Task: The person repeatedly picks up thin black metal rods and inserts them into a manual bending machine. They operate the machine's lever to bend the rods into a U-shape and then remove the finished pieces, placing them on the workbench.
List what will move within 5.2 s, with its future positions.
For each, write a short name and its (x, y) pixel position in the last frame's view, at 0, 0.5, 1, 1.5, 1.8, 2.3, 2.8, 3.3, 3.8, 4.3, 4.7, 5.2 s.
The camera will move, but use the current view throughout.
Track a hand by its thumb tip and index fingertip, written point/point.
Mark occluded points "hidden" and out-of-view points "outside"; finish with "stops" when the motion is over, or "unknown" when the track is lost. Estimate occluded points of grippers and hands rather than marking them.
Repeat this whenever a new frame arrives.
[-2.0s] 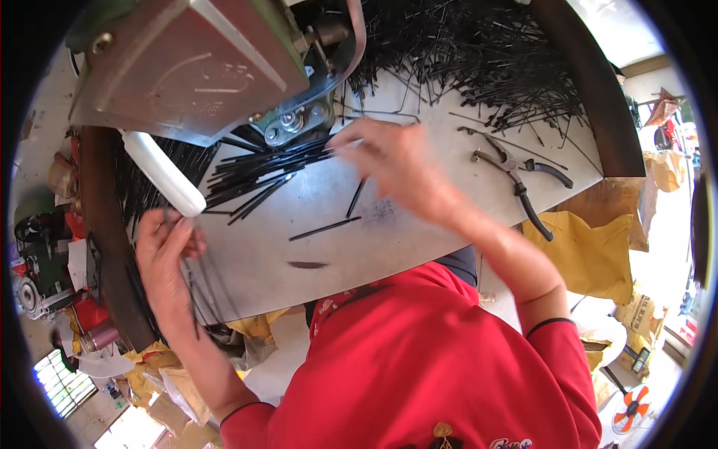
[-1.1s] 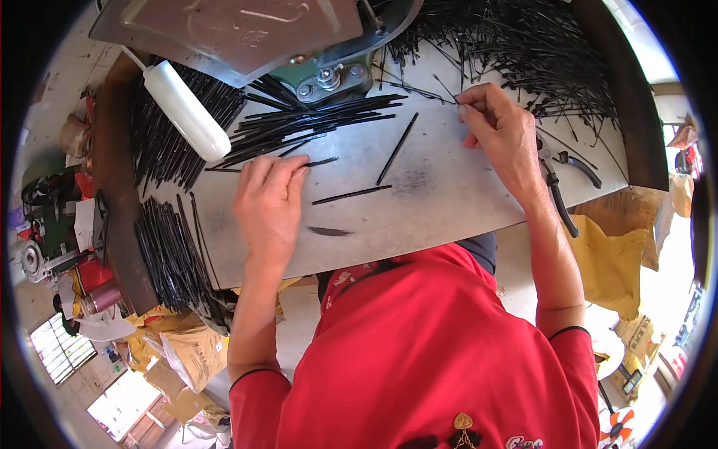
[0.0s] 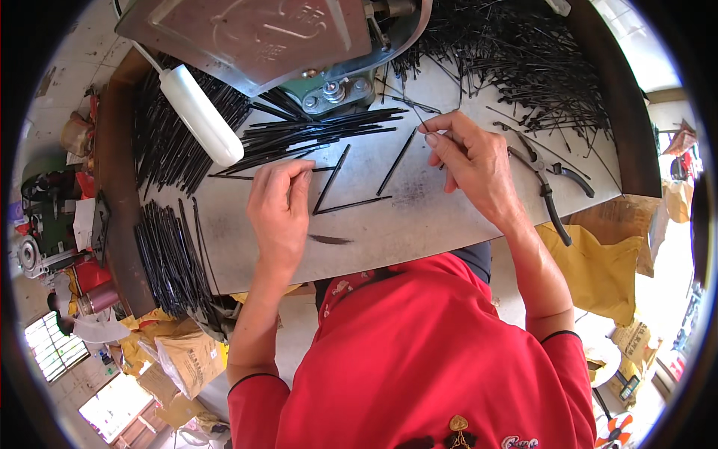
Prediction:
thin hooked wire: (423, 123) (405, 127) hidden hidden hidden hidden hidden hidden hidden (424, 129) (425, 132) hidden
short black rod: (332, 178) (309, 150) (317, 123) (315, 129) (316, 130) (318, 123) (328, 124) (340, 126) (398, 130) (447, 138) (447, 146) (413, 150)
left hand: (310, 176)/(307, 166) (312, 160)/(306, 150) (320, 109)/(319, 92) (320, 108)/(321, 92) (320, 109)/(321, 93) (322, 108)/(323, 91) (316, 105)/(320, 89) (331, 119)/(328, 119) (231, 126)/(228, 117) (219, 122)/(216, 118) (236, 125)/(228, 115) (240, 113)/(235, 97)
right hand: (437, 139)/(429, 132) (408, 140)/(402, 130) (360, 122)/(361, 106) (360, 121)/(358, 104) (362, 120)/(359, 102) (360, 116)/(358, 100) (357, 114)/(359, 105) (373, 129)/(369, 123) (466, 157)/(450, 114) (441, 149)/(440, 137) (439, 148)/(434, 138) (404, 133)/(393, 133)

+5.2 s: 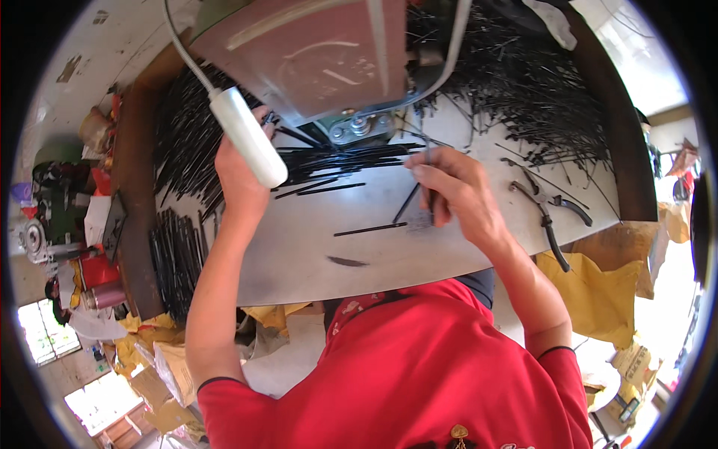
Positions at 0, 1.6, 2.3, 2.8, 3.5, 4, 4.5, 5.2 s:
short black rod: (430, 183) (379, 160) (389, 155) (367, 154) (392, 176) (395, 163) (402, 165) (403, 123)
long black channel rod: hidden (352, 195) (334, 203) (368, 202) (362, 205) (368, 206) (370, 197) (308, 140)
left hand: (270, 134)/(267, 119) (353, 142)/(352, 123) (347, 140)/(346, 131) (371, 191)/(362, 172) (371, 203)/(370, 180) (375, 205)/(376, 184) (375, 210)/(373, 188) (311, 132)/(304, 132)
right hand: (423, 167)/(412, 166) (375, 149)/(367, 143) (376, 138)/(374, 148) (359, 160)/(360, 148) (387, 169)/(384, 155) (383, 174)/(380, 156) (385, 177)/(384, 170) (415, 115)/(406, 117)

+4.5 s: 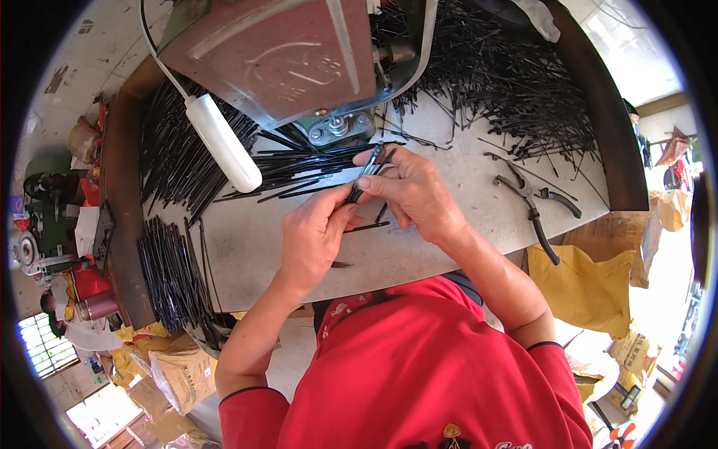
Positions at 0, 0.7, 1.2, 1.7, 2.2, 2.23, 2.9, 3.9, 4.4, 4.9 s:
short black rod: (381, 164) (382, 122) (385, 125) (383, 119) (384, 124) (384, 124) (380, 122) (385, 119) (383, 115) (300, 165)
long black channel rod: (351, 198) (287, 144) (288, 147) (291, 147) (293, 149) (293, 149) (288, 147) (288, 147) (284, 135) (288, 161)
left hand: (356, 210)/(354, 189) (290, 136)/(283, 135) (288, 138)/(288, 138) (294, 142)/(292, 140) (295, 143)/(297, 141) (296, 143)/(296, 141) (292, 140)/(290, 139) (298, 136)/(293, 136) (292, 132)/(286, 129) (246, 140)/(257, 135)
right hand: (365, 177)/(364, 170) (393, 113)/(385, 116) (394, 115)/(388, 119) (391, 112)/(385, 116) (388, 119)/(382, 122) (389, 118)/(382, 121) (388, 115)/(381, 119) (394, 111)/(386, 115) (397, 93)/(385, 108) (450, 158)/(449, 153)

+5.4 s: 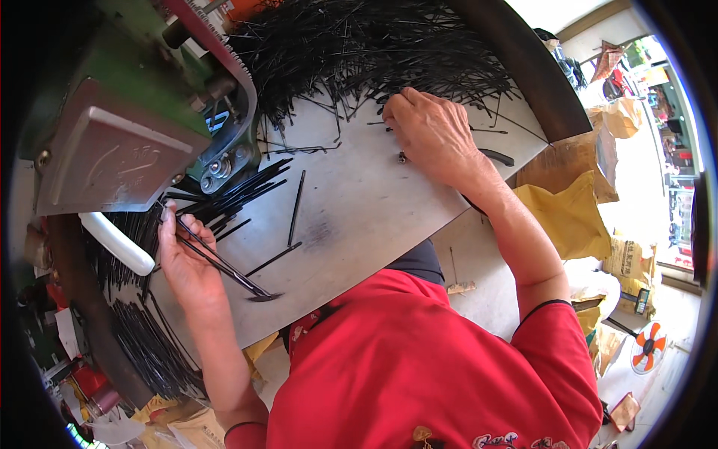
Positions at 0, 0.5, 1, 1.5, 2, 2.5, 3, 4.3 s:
long black channel rod: (218, 260) (235, 257) (239, 244) (240, 242) (241, 242) (241, 244) (223, 252) (249, 239)
thin black rod with end fitting: (384, 109) (331, 109) (291, 224) (289, 226) (290, 226) (292, 229) (302, 218) (298, 213)
left hand: (165, 215)/(170, 205) (191, 208)/(197, 199) (217, 180)/(217, 174) (215, 175)/(216, 169) (215, 174)/(215, 170) (215, 172)/(215, 170) (214, 171)/(214, 172) (220, 183)/(215, 192)
right hand: (405, 125)/(402, 119) (358, 118)/(356, 115) (234, 174)/(242, 180) (232, 172)/(237, 179) (231, 173)/(233, 180) (228, 171)/(231, 177) (227, 170)/(235, 176) (240, 171)/(236, 180)

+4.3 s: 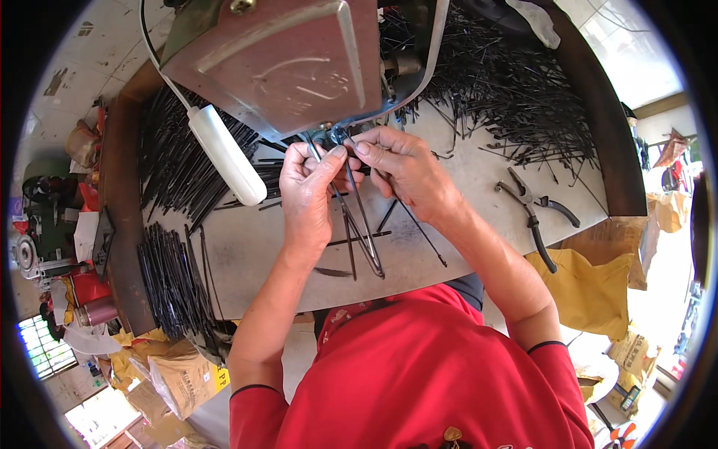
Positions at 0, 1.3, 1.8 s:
thin black rod with end fitting: (402, 204) (398, 202) (372, 226)
left hand: (337, 148)/(326, 154) (341, 142)/(327, 152) (324, 148)/(311, 150)
right hand: (362, 146)/(350, 152) (359, 144)/(356, 160) (346, 153)/(335, 163)

